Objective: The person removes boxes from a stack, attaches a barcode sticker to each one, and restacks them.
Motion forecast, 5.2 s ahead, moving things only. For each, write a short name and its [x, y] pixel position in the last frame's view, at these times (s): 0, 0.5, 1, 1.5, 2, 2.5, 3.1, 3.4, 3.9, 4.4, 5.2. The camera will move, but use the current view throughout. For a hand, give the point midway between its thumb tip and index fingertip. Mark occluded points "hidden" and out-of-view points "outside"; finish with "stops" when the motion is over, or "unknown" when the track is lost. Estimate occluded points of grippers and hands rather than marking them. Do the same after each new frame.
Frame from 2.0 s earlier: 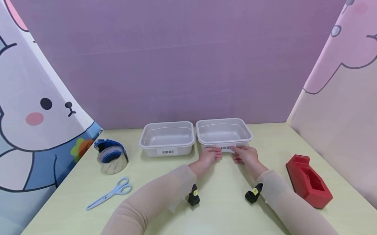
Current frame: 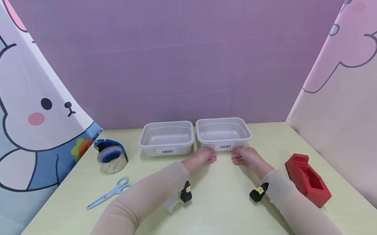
white barcode sticker: [225, 147] [225, 147] [225, 147] [225, 147] [225, 147] [225, 147] [225, 147] [225, 147] [225, 147] [225, 143] [215, 133]
white plastic box: [223, 133] [223, 133] [223, 133] [223, 133] [223, 133] [223, 133] [223, 133] [223, 134] [223, 134] [224, 132] [214, 120]
left hand: [214, 154] [213, 152] [208, 142] [181, 128] [155, 125] [142, 130] [141, 136] stops
right hand: [232, 153] [230, 151] [233, 136] [239, 126] [250, 118] [254, 126] [248, 132] [247, 133] [249, 134] [251, 131] [243, 120]

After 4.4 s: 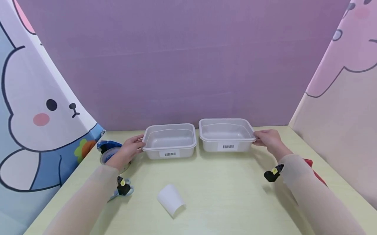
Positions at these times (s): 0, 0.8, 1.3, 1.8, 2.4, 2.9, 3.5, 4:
white barcode sticker: [228, 146] [217, 135] [204, 132] [187, 133] [173, 136] [167, 140] [168, 145] [168, 146]
white plastic box: [227, 134] [217, 123] [204, 121] [186, 121] [173, 124] [167, 127] [168, 132] [168, 134]
right hand: [254, 134] [246, 123] [233, 120] [215, 119] [200, 123] [194, 126] [194, 131] [194, 135]

